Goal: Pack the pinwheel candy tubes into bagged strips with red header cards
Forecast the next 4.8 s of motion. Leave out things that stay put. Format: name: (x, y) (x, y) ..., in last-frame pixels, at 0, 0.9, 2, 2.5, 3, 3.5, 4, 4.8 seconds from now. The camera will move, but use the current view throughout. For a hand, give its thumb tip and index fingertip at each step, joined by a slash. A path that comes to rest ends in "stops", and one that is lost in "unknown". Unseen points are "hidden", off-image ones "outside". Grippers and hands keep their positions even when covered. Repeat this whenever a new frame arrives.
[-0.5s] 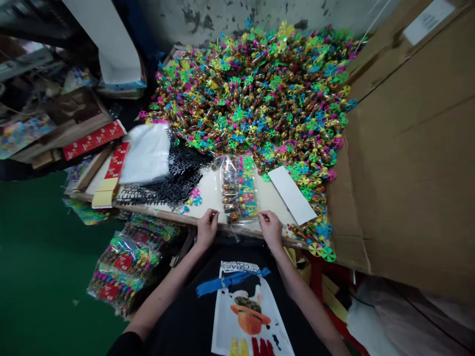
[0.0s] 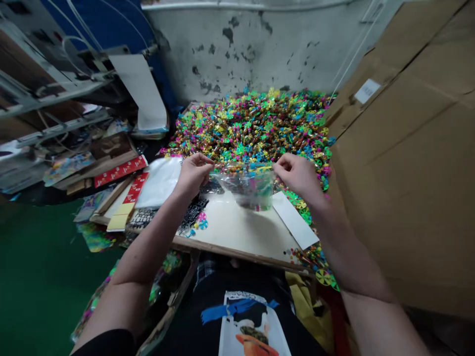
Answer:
clear bag of pinwheel candy tubes: (246, 186) (254, 206) (249, 227) (248, 226) (248, 225) (247, 226) (248, 222) (250, 217)
left hand: (214, 166)/(210, 165) (235, 229)/(231, 225) (222, 267)/(224, 264) (214, 265)/(222, 281) (227, 272)/(222, 279) (222, 269)/(218, 275) (216, 259)/(221, 247) (225, 236)/(224, 244)
right hand: (275, 165)/(278, 173) (275, 229)/(277, 232) (233, 275)/(230, 274) (221, 278)/(219, 277) (224, 277)/(223, 280) (289, 303)/(292, 307) (281, 282)/(278, 276) (263, 241)/(265, 252)

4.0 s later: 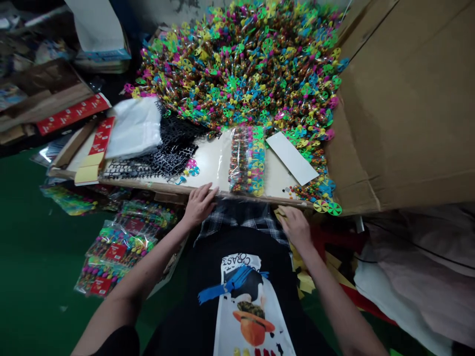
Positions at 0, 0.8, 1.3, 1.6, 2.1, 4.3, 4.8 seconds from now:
clear bag of pinwheel candy tubes: (246, 162) (247, 162) (247, 161) (248, 161) (240, 155) hidden (250, 175)
yellow-backed strip of red labels: (90, 168) (90, 168) (90, 168) (90, 168) hidden (90, 159) (201, 146)
left hand: (213, 201)/(218, 190) (221, 178)/(221, 186) (240, 179)/(238, 169) (252, 188)/(249, 168) (245, 177)/(245, 162) (81, 152)/(70, 157) (184, 145)/(183, 150)
right hand: (281, 215)/(277, 211) (263, 179)/(266, 190) (266, 180)/(266, 185) (265, 171)/(267, 175) (243, 157)/(247, 170) unknown

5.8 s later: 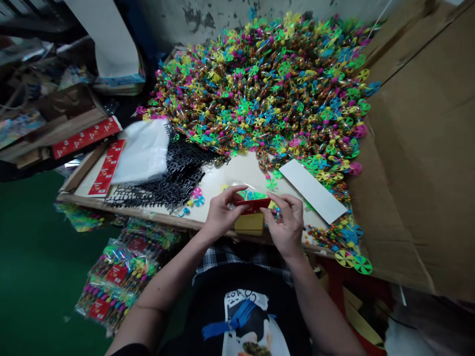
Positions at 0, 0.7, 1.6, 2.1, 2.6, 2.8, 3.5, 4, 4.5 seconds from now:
yellow-backed strip of red labels: (250, 217) (246, 227) (247, 231) (249, 232) (248, 234) (249, 234) (250, 237) stops
red label sticker: (252, 205) (248, 217) (249, 223) (252, 223) (251, 224) (252, 225) (252, 228) stops
left hand: (250, 206)/(248, 189) (255, 211)/(248, 203) (253, 209)/(249, 213) (250, 215)/(248, 212) (252, 213)/(247, 214) (251, 214)/(248, 214) stops
right hand: (261, 207)/(263, 194) (258, 210)/(250, 208) (255, 212)/(247, 206) (255, 214)/(246, 212) (255, 215)/(246, 212) (254, 214)/(248, 213) (252, 217)/(246, 215) (255, 218)/(250, 213) (256, 217)/(252, 217)

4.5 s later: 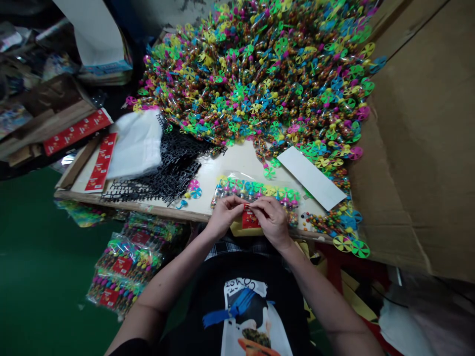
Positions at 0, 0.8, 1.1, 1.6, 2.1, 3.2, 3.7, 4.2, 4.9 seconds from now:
yellow-backed strip of red labels: (248, 226) (246, 225) (245, 226) (245, 228) (238, 248) (240, 257) (239, 260) (183, 219) (88, 163)
red label sticker: (251, 218) (250, 217) (247, 215) (248, 219) hidden (253, 203) (247, 202) (266, 200) (266, 200)
left hand: (250, 206)/(248, 206) (247, 204)/(242, 206) (246, 204)/(242, 206) (249, 208)/(243, 208) (242, 222)/(240, 225) (249, 222)/(251, 205) (245, 223)/(248, 208) (169, 206)/(173, 194) (100, 128)/(94, 136)

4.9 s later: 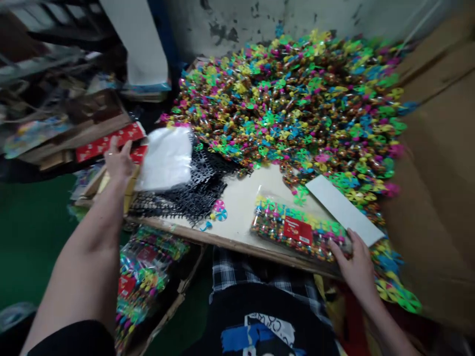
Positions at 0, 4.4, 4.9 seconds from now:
yellow-backed strip of red labels: (126, 178) (137, 227) (137, 227)

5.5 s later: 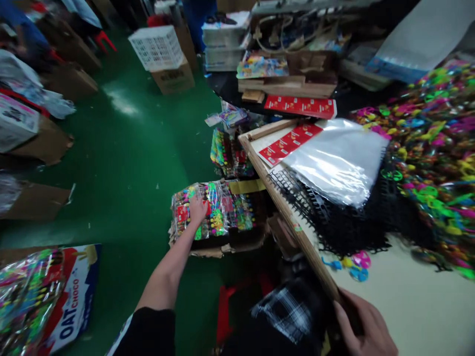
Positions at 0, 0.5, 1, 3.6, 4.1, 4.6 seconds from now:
yellow-backed strip of red labels: (246, 186) (248, 186) (225, 153) (288, 146) stops
left hand: (207, 203)/(205, 197) (238, 194)/(243, 191) (213, 156)/(211, 160) unknown
right hand: (337, 308)/(340, 293) (336, 306)/(339, 290) (342, 308)/(344, 292) (341, 319)/(338, 306) (318, 287)/(323, 272) (310, 271)/(316, 257)

